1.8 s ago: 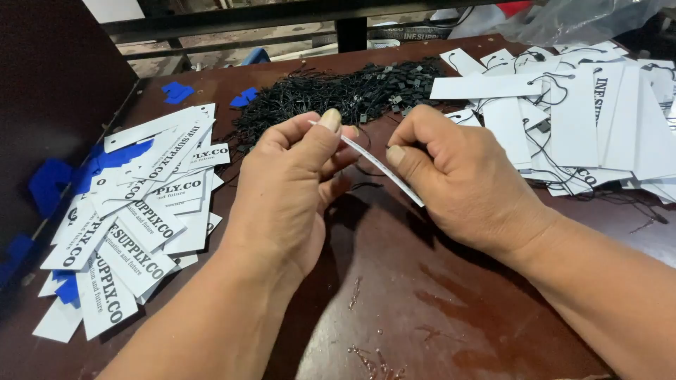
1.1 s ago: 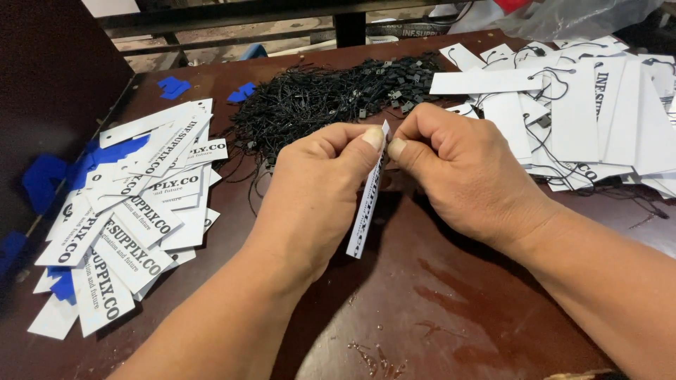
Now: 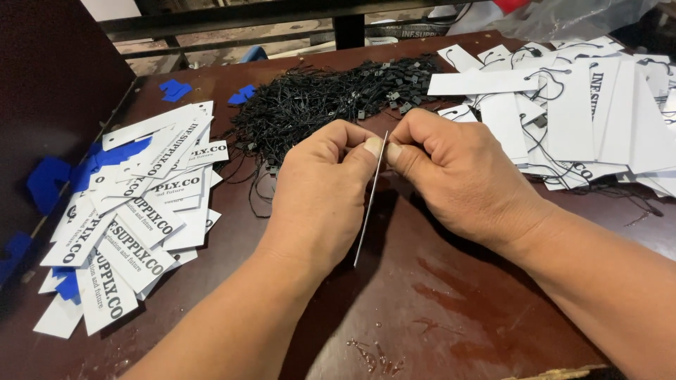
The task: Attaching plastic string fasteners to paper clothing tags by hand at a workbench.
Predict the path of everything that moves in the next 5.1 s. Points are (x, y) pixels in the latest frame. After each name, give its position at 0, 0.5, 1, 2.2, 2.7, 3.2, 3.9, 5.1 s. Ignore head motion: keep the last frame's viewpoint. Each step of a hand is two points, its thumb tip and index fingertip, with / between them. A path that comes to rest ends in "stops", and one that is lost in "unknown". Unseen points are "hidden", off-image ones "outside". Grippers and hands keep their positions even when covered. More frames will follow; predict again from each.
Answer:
white paper clothing tag: (371, 198) (370, 209) (397, 217) (401, 186) (399, 179) (400, 129) (441, 77) (507, 98)
black string fastener: hidden hidden hidden (361, 148) (372, 150) (378, 120) (436, 46) (477, 89)
left hand: (376, 144)/(383, 164) (375, 143)/(370, 170) (369, 148)/(369, 174) (326, 145)/(320, 146) (356, 155)/(346, 168) (384, 167)/(385, 151) (368, 171)/(372, 191) (288, 159)/(296, 126)
right hand: (391, 148)/(399, 166) (387, 158)/(391, 164) (389, 152)/(390, 163) (396, 151)/(388, 120) (400, 144)/(395, 143) (412, 141)/(399, 121) (434, 122)/(438, 69) (477, 96)/(468, 72)

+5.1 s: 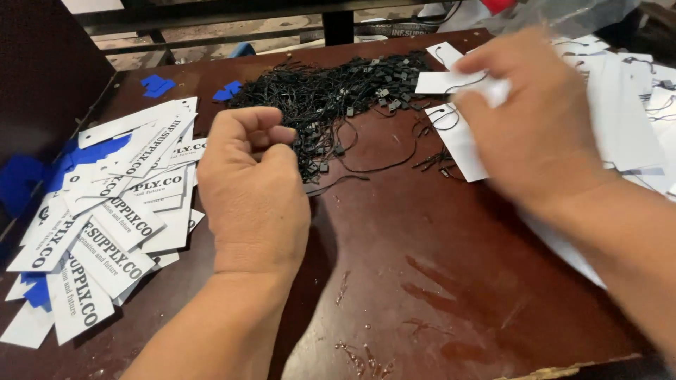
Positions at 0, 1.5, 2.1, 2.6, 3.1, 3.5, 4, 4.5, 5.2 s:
white paper clothing tag: (496, 93) (498, 106) stops
black string fastener: hidden hidden (366, 142) (374, 134) (354, 150) (380, 121) (378, 132) (371, 159) hidden
left hand: (274, 155)/(282, 121) (343, 168)/(352, 166) (353, 175)/(359, 140) (348, 159)/(340, 159) (348, 159)/(341, 162) (337, 150)/(335, 157) (321, 154)/(333, 149) (337, 155)/(343, 157) (345, 152)/(338, 140)
right hand: (467, 91)/(458, 67) (365, 156)/(374, 159) (391, 140)/(380, 136) (421, 107)/(410, 104) (352, 162)/(361, 168) (443, 94)/(427, 93) (433, 94)/(423, 107) (425, 101)/(425, 62) (360, 169)/(351, 160)

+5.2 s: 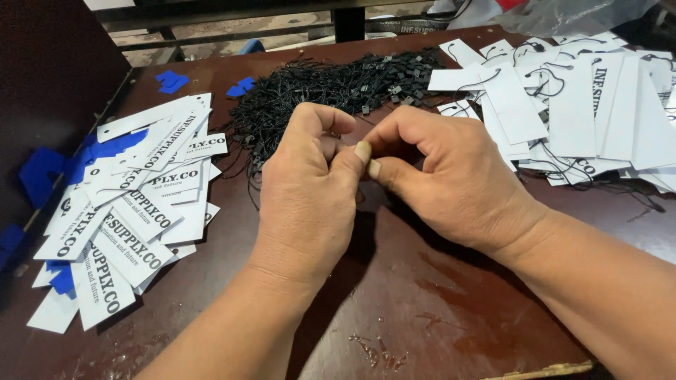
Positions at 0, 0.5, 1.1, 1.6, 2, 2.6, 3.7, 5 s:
white paper clothing tag: (163, 149) (163, 149) (163, 149) (163, 149) (178, 137) (320, 159) (372, 182) (371, 185)
black string fastener: hidden hidden hidden (358, 165) (360, 163) (360, 164) (388, 168) (387, 168)
left hand: (359, 148)/(352, 137) (355, 149)/(352, 138) (360, 143)/(358, 139) (140, 134)/(122, 130) (178, 139)/(146, 134) (312, 164)/(308, 138) (381, 159)/(405, 133) (373, 170)/(403, 134)
right hand: (374, 165)/(365, 157) (370, 157)/(372, 164) (383, 156)/(383, 163) (381, 153)/(385, 167) (381, 154)/(385, 169) (383, 148)/(387, 160) (399, 130)/(397, 142) (397, 130)/(397, 148)

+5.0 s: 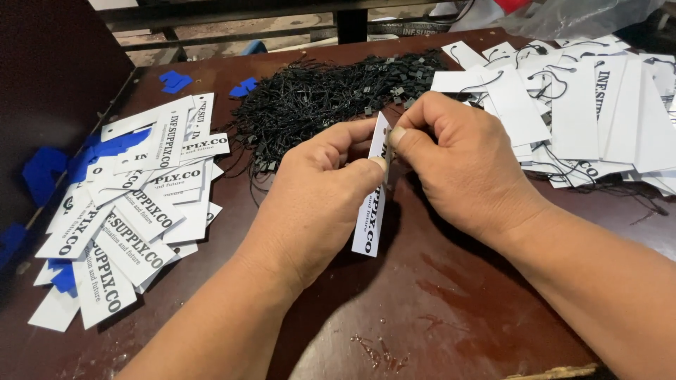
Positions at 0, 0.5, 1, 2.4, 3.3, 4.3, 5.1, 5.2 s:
white paper clothing tag: (373, 186) (374, 188) (368, 199) (351, 190) (374, 197) (377, 204) (390, 207) (380, 206)
left hand: (375, 171)/(405, 135) (380, 172)/(397, 132) (387, 154)/(402, 139) (370, 134)/(391, 134) (372, 131)/(372, 158) (353, 137)/(357, 164) (361, 145)/(361, 166) (361, 144)/(361, 163)
right hand: (399, 131)/(399, 149) (400, 131)/(401, 151) (400, 141)/(395, 156) (387, 133)/(393, 155) (389, 141)/(390, 156) (379, 155)/(385, 160) (382, 165)/(380, 170) (370, 172)/(376, 165)

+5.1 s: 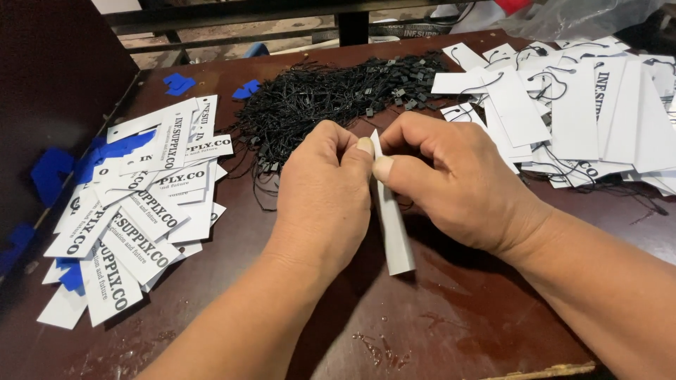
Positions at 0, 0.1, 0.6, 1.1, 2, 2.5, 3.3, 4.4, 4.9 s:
white paper clothing tag: (390, 206) (380, 205) (394, 185) (400, 168) (429, 125) (462, 100) hidden (571, 108) (571, 108)
black string fastener: hidden hidden (372, 155) (374, 139) (418, 91) (453, 73) hidden (537, 92) (537, 92)
left hand: (362, 146)/(362, 166) (362, 144)/(362, 163) (355, 158)/(359, 169) (349, 149)/(358, 152) (376, 155)/(379, 161) (379, 158)/(378, 160) (361, 150)/(366, 151) (315, 151)/(313, 126) (364, 150)/(370, 152)
right hand: (382, 165)/(381, 170) (371, 172)/(376, 165) (392, 156)/(371, 145) (409, 145)/(394, 123) (447, 110)/(441, 91) (474, 105)/(479, 63) (536, 48)/(524, 18) (355, 146)/(369, 156) (382, 125)/(368, 126)

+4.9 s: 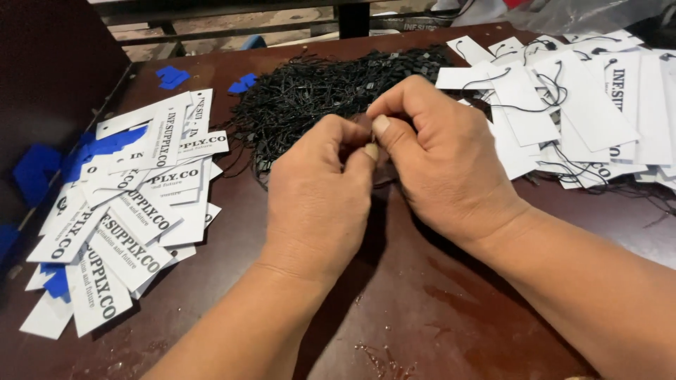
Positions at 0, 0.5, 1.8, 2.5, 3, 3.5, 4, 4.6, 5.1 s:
black string fastener: (374, 140) (363, 131) (383, 170) (375, 143) (398, 154) (367, 162) (372, 163) (371, 165) (392, 156)
left hand: (368, 148)/(375, 150) (332, 131)/(337, 143) (362, 156)/(354, 82) (395, 160)/(374, 100) (366, 144)/(368, 162) (355, 140)/(362, 154) (361, 141)/(367, 155) (364, 144)/(371, 152) (359, 151)/(369, 156)
right hand: (388, 121)/(374, 122) (389, 127)/(385, 125) (359, 126)/(365, 132) (379, 108)/(390, 117) (426, 92)/(422, 77) (375, 140)/(371, 155) (380, 131)/(380, 152) (378, 139)/(354, 126) (425, 102)/(417, 114)

